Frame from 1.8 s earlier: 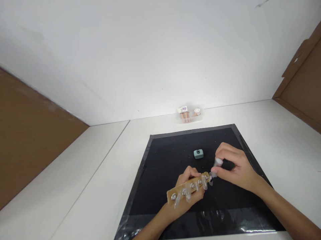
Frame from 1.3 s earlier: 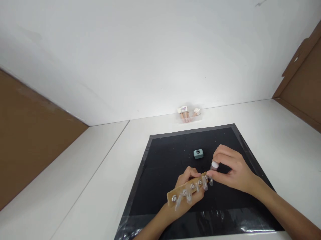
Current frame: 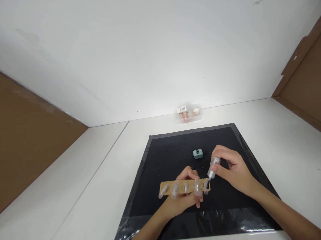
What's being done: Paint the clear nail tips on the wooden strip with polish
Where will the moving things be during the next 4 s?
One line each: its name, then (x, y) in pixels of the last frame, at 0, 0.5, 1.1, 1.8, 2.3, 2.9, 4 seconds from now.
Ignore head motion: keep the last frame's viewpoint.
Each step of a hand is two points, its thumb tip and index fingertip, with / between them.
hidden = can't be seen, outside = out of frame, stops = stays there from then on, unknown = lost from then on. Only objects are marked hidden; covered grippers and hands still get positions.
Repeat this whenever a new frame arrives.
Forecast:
wooden strip with nail tip holders: (185, 187) (186, 184) (192, 184) (190, 185) (189, 186) (181, 180) (178, 179)
silver-capped nail polish brush: (213, 169) (217, 156) (218, 146) (212, 150) (214, 147) (236, 153) (203, 202)
clear nail tip: (175, 191) (176, 180) (183, 183) (202, 213) stops
left hand: (204, 193)/(193, 183) (201, 194)/(192, 183) (208, 194)/(201, 184) unknown
right hand: (210, 163)/(216, 171) (215, 149)/(218, 160) (216, 148)/(211, 144) (211, 152)/(205, 150) (213, 146)/(211, 146) (223, 168)/(230, 155) (199, 220)/(194, 211)

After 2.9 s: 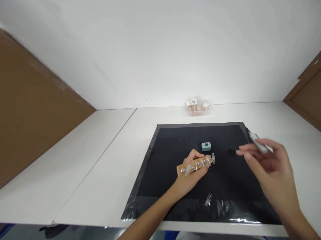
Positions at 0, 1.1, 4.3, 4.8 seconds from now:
silver-capped nail polish brush: (259, 143) (217, 187) (198, 156) (193, 155)
clear nail tip: (209, 199) (210, 199) (192, 168) (191, 168)
right hand: (243, 156)/(252, 145) (212, 202)/(209, 194) (197, 170)/(192, 170) (195, 169)/(188, 169)

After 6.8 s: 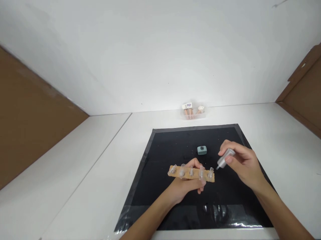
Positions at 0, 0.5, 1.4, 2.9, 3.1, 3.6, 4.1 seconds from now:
wooden strip with nail tip holders: (192, 173) (193, 173) (192, 172) (195, 190) (196, 193) (198, 193) (199, 193)
silver-capped nail polish brush: (225, 159) (219, 159) (224, 156) (222, 176) (214, 171) (210, 172) (209, 159)
clear nail tip: (182, 171) (183, 170) (183, 171) (186, 177) (187, 181) (188, 184) (189, 186)
left hand: (208, 182)/(198, 173) (210, 182)/(200, 173) (210, 179)/(198, 170) (201, 215)/(204, 195) (203, 218)/(207, 201) (207, 220)/(209, 203) (202, 224)/(206, 199)
right hand: (222, 156)/(219, 158) (216, 156)/(216, 159) (221, 156)/(221, 157) (221, 185)/(215, 185) (214, 177)/(208, 175) (209, 179)/(202, 177) (206, 164)/(200, 164)

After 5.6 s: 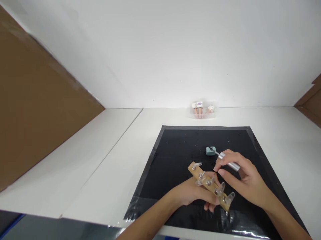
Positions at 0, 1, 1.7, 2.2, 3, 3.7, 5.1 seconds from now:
wooden strip with nail tip holders: (209, 185) (207, 178) (213, 189) (211, 181) (219, 183) (221, 188) (222, 191)
silver-capped nail polish brush: (228, 161) (218, 166) (222, 162) (232, 156) (236, 165) (230, 167) (238, 161)
clear nail tip: (202, 178) (205, 178) (213, 179) (219, 166) (226, 179) (222, 178) (222, 176)
left hand: (221, 206)/(218, 198) (224, 195)/(218, 190) (227, 210)/(224, 204) (226, 200)/(220, 185) (228, 196)/(224, 175) (225, 186)/(228, 177) (218, 171)/(229, 183)
right hand: (220, 171)/(218, 171) (213, 178)/(212, 176) (218, 181)/(219, 169) (224, 166)/(228, 160) (229, 180)/(233, 169) (222, 174)/(225, 168) (231, 158)/(231, 162)

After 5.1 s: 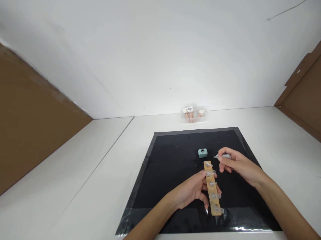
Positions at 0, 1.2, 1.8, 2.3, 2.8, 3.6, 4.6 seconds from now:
silver-capped nail polish brush: (223, 157) (224, 161) (225, 161) (226, 160) (226, 161) (227, 162) (227, 165)
right hand: (217, 155)/(218, 159) (221, 151)/(218, 163) (220, 153)/(218, 163) (221, 154)/(220, 163) (221, 153)/(219, 163) (221, 156)/(220, 166) (222, 161)/(221, 170)

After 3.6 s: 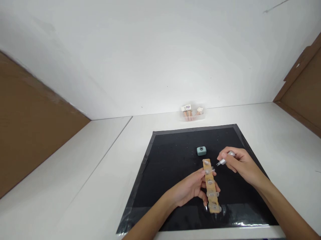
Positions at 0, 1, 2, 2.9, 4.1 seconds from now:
silver-capped nail polish brush: (225, 159) (225, 162) (220, 157) (220, 158) (223, 153)
clear nail tip: (210, 171) (209, 170) (208, 168) (208, 168) (214, 163)
left hand: (206, 168)/(216, 176) (205, 168)/(216, 176) (204, 165)/(216, 168) stops
right hand: (218, 154)/(218, 163) (219, 159)/(218, 168) (212, 168)/(211, 157) (212, 168)/(211, 159) (215, 162)/(215, 154)

